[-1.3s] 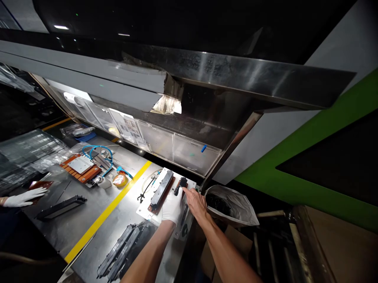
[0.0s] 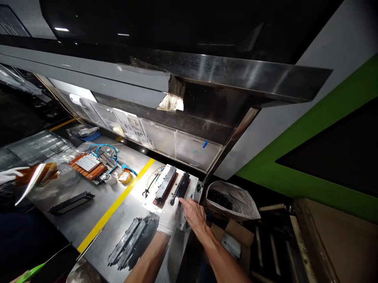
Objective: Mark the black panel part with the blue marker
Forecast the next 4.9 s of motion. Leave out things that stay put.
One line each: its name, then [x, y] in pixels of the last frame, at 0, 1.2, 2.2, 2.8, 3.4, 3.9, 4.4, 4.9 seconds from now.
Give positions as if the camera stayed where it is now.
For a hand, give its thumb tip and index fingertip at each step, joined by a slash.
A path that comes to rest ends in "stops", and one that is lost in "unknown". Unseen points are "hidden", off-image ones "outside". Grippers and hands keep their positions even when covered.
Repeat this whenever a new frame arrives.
black panel part: [152, 271] [152, 271] outside outside outside outside outside [159, 281]
blue marker: [189, 206] [189, 206] [195, 218] [214, 233] [204, 231] [233, 271] outside outside
left hand: [174, 206]/[176, 197] [145, 282]/[140, 267] outside/[151, 264] outside/[182, 271] outside/[186, 268] outside/[172, 260] [161, 271]/[165, 256] [158, 270]/[157, 245]
right hand: [185, 203]/[180, 200] [175, 249]/[173, 242] [199, 223]/[199, 214] [203, 230]/[199, 237] [192, 231]/[188, 241] [211, 262]/[205, 261] outside outside

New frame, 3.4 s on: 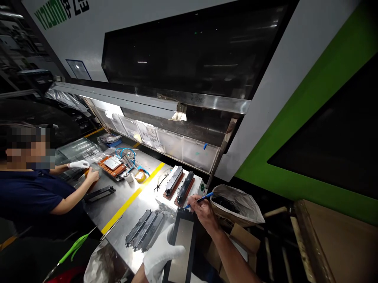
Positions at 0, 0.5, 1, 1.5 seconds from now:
black panel part: [181, 250] [173, 243] [169, 232] [168, 232]
blue marker: [199, 200] [218, 221] outside outside
left hand: [187, 251]/[186, 228] [175, 232]/[177, 220] [170, 223]/[172, 219] [167, 222]/[167, 213]
right hand: [190, 197]/[189, 207] [202, 214]/[199, 219] [197, 281]/[194, 282] outside

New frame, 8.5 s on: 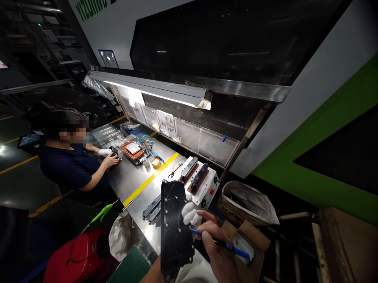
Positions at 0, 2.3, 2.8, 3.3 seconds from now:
blue marker: [220, 243] [198, 254] [229, 221] [211, 224]
right hand: [203, 232]/[198, 234] [181, 253]/[177, 256] [218, 214]/[214, 209] [210, 223]/[206, 216]

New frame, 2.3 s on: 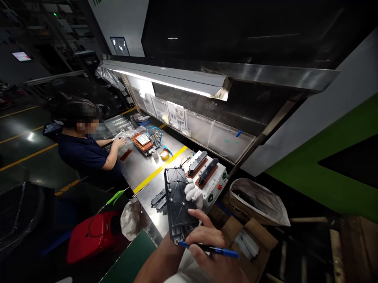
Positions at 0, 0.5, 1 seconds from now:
blue marker: [209, 248] [240, 219] [219, 219]
right hand: [191, 245]/[187, 248] [228, 210]/[224, 206] [217, 217]/[214, 211]

